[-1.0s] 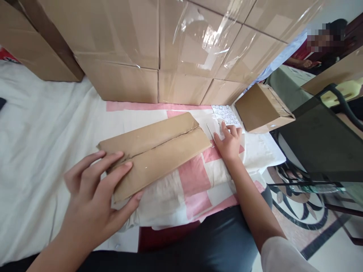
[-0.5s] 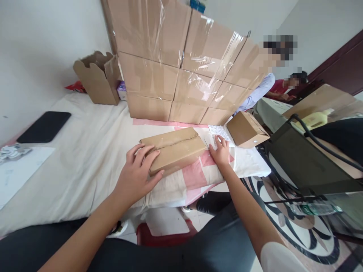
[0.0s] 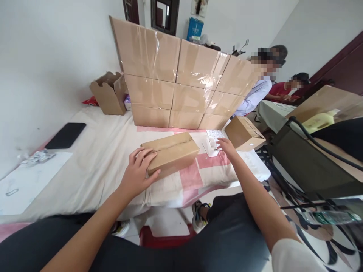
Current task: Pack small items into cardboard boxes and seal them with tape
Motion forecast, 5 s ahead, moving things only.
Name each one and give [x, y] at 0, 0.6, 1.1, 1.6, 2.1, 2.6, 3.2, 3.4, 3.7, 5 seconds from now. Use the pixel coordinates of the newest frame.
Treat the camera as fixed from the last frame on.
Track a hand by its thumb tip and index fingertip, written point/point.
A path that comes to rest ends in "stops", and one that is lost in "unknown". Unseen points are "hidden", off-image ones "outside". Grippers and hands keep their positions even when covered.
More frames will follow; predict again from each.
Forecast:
left hand: [158, 170]/[157, 156] [160, 166]/[162, 152] [158, 171]/[163, 154] [155, 174]/[161, 157] [156, 173]/[161, 156] [166, 178]/[174, 171] [217, 159]/[211, 142] [215, 160]/[211, 143] [215, 156]/[209, 141] [215, 158]/[208, 142]
right hand: [217, 144]/[217, 142] [218, 140]/[219, 141] [214, 142]/[216, 141] [211, 137]/[214, 138] [212, 147]/[216, 139] [214, 150]/[217, 142] [215, 151]/[215, 144] [214, 152]/[215, 145] [213, 156]/[216, 150] [212, 155]/[215, 158]

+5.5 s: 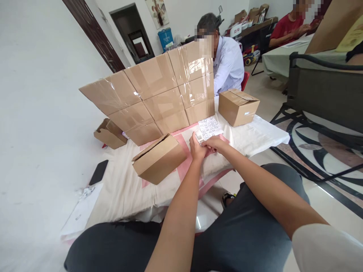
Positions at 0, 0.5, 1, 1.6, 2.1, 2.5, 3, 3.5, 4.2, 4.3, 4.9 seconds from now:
piece of clear tape: hidden hidden hidden hidden hidden [167, 170] [150, 189] [150, 188] [116, 181] [120, 173] [134, 164]
right hand: [201, 147]/[207, 144] [203, 146]/[205, 146] [203, 146]/[206, 148] [200, 143]/[202, 141] [201, 139]/[204, 147] [170, 172]/[175, 175] [153, 192]/[157, 195] [154, 188]/[154, 190] [149, 157]/[148, 147] stops

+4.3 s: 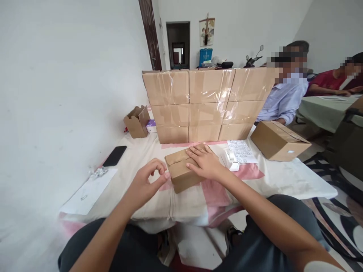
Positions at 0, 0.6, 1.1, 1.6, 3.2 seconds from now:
plain long cardboard box: [188, 167] [188, 167] [188, 167] [188, 167] [179, 171]
piece of clear tape: [167, 173] [168, 165] [167, 163] [167, 160] [163, 167]
left hand: [167, 173]/[161, 180] [169, 170]/[166, 167] [170, 169]/[166, 163] [169, 161]/[167, 160] [168, 169]/[166, 157]
right hand: [186, 164]/[185, 151] [184, 164]/[185, 152] [185, 164]/[185, 152] [184, 164]/[185, 152] [246, 164]/[245, 165]

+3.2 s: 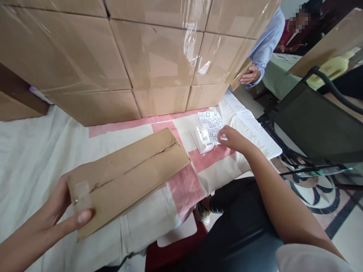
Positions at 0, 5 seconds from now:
left hand: [92, 200]/[89, 166] outside

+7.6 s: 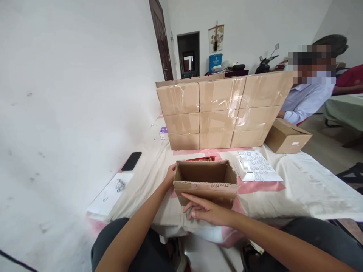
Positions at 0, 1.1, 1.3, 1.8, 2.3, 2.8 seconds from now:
cardboard box with printed flaps: [205, 184] [201, 194] [201, 194] [203, 191] [209, 186] [205, 183]
red snack packet: [201, 159] [196, 160] [195, 168] [195, 172] [200, 178] [200, 178]
left hand: [187, 163]/[190, 162] [176, 175]/[168, 163] [176, 175]/[174, 157] [181, 186]/[181, 179] [181, 187]/[186, 178] [182, 179]/[184, 159]
right hand: [191, 216]/[182, 195] [208, 169]/[241, 128] [211, 172]/[216, 159] [210, 176]/[211, 177] [255, 172]/[243, 177] [229, 178]/[233, 163]

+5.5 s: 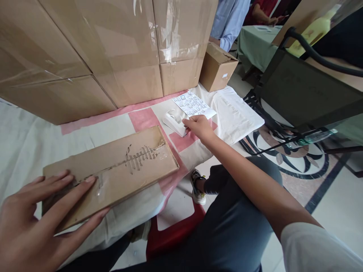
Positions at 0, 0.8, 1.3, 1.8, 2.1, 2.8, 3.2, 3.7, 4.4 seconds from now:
left hand: [103, 204]/[85, 179] [103, 205]/[88, 178] [97, 207]/[80, 179] [99, 205]/[83, 178] [105, 199]/[89, 177] [103, 193]/[96, 173] [106, 187]/[100, 169] [107, 187]/[97, 168] [134, 212]/[136, 213]
right hand: [183, 120]/[191, 128] [188, 125]/[194, 126] [188, 128]/[190, 129] [187, 129]/[190, 130] [188, 129]/[190, 131] [189, 129]/[190, 131] [187, 129]/[194, 132] [186, 129]/[195, 133] [191, 179]/[202, 189]

